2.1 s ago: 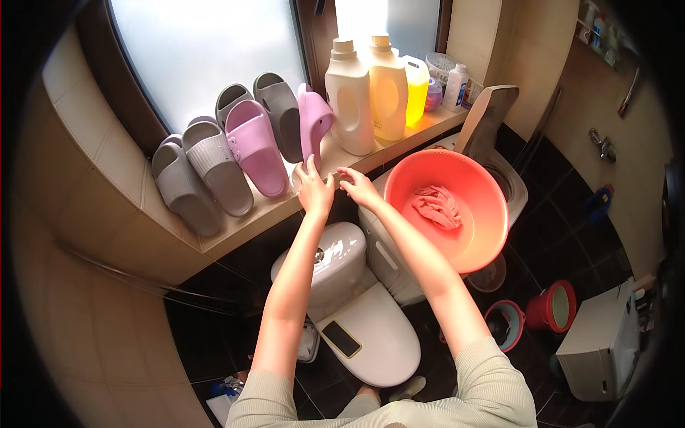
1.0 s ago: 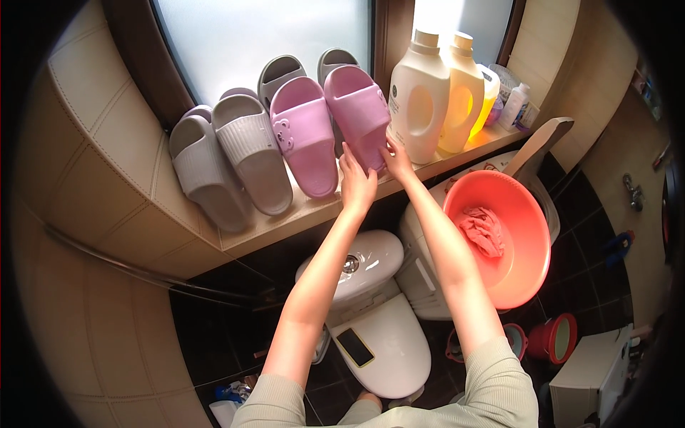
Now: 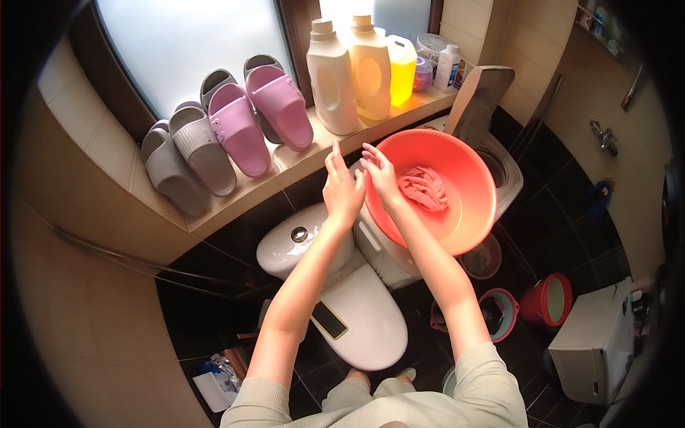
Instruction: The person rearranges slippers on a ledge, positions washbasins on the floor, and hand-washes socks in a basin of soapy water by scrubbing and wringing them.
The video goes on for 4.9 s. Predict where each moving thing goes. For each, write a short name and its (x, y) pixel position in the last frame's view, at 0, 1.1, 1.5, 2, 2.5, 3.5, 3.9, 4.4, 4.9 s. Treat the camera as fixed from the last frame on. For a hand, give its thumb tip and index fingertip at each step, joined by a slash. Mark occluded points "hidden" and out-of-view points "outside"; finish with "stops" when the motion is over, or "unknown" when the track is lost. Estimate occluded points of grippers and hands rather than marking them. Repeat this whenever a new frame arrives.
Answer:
pale green washbasin: hidden (467, 382) (467, 382) (467, 382) (467, 382) (470, 379) (482, 375) (487, 380) (487, 380)
left hand: (358, 171)/(334, 143) (544, 326)/(551, 315) (529, 345)/(536, 341) (485, 357)/(489, 356) (455, 359)/(456, 352) (466, 356)/(467, 354) (479, 356)/(479, 354) (477, 347)/(478, 345) (442, 303)/(445, 294)
right hand: (363, 161)/(365, 145) (556, 357)/(556, 348) (530, 391)/(532, 386) (464, 410)/(466, 409) (440, 407)/(437, 411) (456, 408)/(458, 410) (474, 406)/(476, 407) (491, 389)/(496, 387) (469, 335)/(471, 330)

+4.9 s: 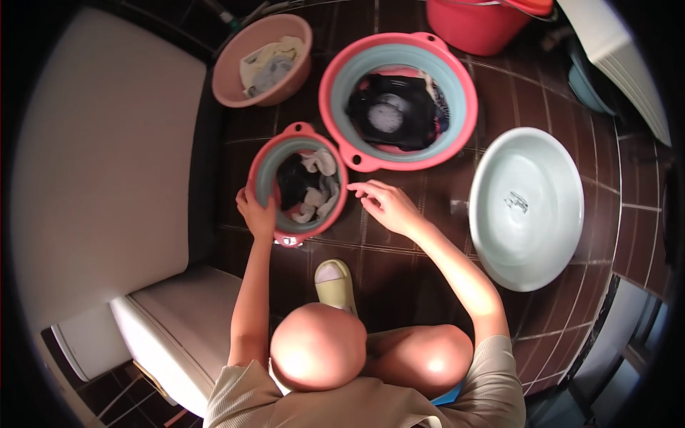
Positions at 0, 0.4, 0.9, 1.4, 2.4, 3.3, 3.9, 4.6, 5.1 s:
small pink and grey collapsible basin: (298, 184) (300, 186) (340, 208) (381, 228) (413, 262) hidden hidden (513, 390) (430, 324)
left hand: (269, 195)/(250, 182) (261, 199)/(255, 190) (285, 208)/(283, 207) (327, 232)/(322, 230) (331, 271)/(326, 258) unknown
right hand: (367, 199)/(358, 186) (345, 194)/(357, 171) (387, 221)/(397, 200) (428, 244)/(440, 226) (479, 283)/(492, 263) unknown

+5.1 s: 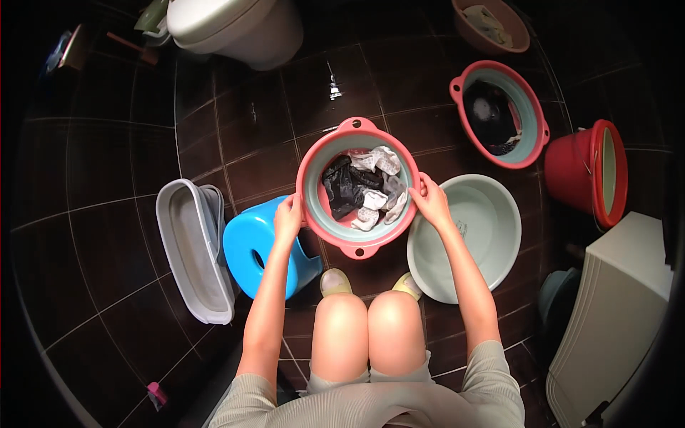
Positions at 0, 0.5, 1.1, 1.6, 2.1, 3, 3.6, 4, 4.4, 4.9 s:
left hand: (300, 195)/(305, 197) (319, 203)/(312, 202) (356, 216)/(349, 203) (356, 193)/(342, 188) (357, 201)/(349, 188) (356, 194)/(345, 176) (348, 206)/(339, 180) (356, 195)/(348, 181) (352, 186)/(345, 179) (355, 202)/(349, 181)
right hand: (413, 192)/(420, 177) (402, 185)/(405, 176) (347, 185)/(345, 177) (371, 209)/(358, 186) (362, 189)/(362, 181) (356, 189)/(354, 173) (362, 203)/(361, 189) (359, 190)/(354, 174) (360, 179)/(358, 173) (365, 197)/(356, 180)

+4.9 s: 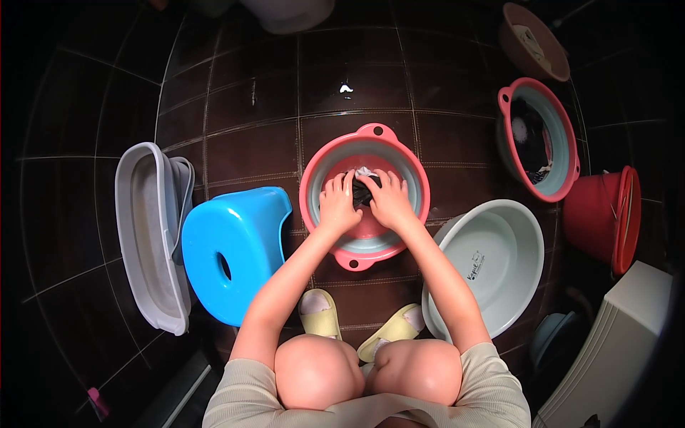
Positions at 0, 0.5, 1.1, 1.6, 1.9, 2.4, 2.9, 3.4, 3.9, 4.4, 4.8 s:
left hand: (356, 207)/(353, 179) (351, 191)/(350, 169) (342, 200)/(342, 180) (356, 217)/(355, 189) (352, 202)/(352, 196) (355, 208)/(350, 181) (354, 187)/(350, 183) (358, 203)/(346, 173) (347, 191)/(346, 175) (345, 198)/(348, 180) (360, 212)/(351, 190)
right hand: (371, 202)/(363, 178) (360, 186)/(364, 167) (380, 198)/(383, 186) (361, 208)/(366, 182) (369, 188)/(371, 188) (366, 207)/(366, 187) (360, 178)/(369, 182) (375, 190)/(377, 175) (359, 190)/(368, 180) (372, 191)/(377, 174) (360, 196)/(360, 177)

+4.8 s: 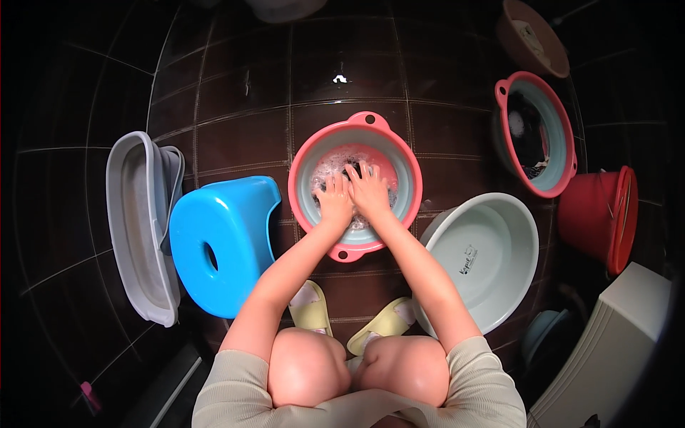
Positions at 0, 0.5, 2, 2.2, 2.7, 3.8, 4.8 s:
left hand: (355, 202)/(346, 179) (349, 181)/(339, 169) (355, 182)/(361, 192) (361, 184)/(365, 193) (359, 181)/(368, 188) (357, 195)/(353, 186) (347, 184)/(356, 185)
right hand: (355, 185)/(356, 166) (365, 153)/(368, 158) (368, 209)/(374, 193) (369, 207)/(379, 195) (393, 190)/(382, 191) (359, 213)/(367, 190) (384, 202)/(377, 194)

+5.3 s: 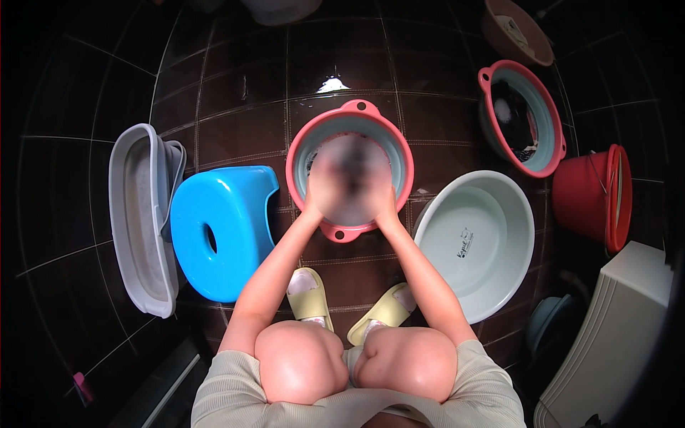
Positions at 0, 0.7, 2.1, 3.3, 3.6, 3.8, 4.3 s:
black sock: (353, 183) (366, 179) (362, 184) (388, 176) (369, 177) (362, 174) (372, 187)
left hand: (339, 180)/(332, 170) (353, 168)/(358, 165) (346, 166)/(372, 170) (361, 185)/(365, 184) (339, 166)/(341, 169) (337, 160)/(340, 165) (354, 202)/(346, 186)
right hand: (363, 182)/(359, 174) (374, 178)/(368, 169) (379, 164)/(376, 162) (408, 161)/(408, 156) (387, 184)/(388, 176) (389, 180)/(389, 174) (401, 169)/(397, 169)

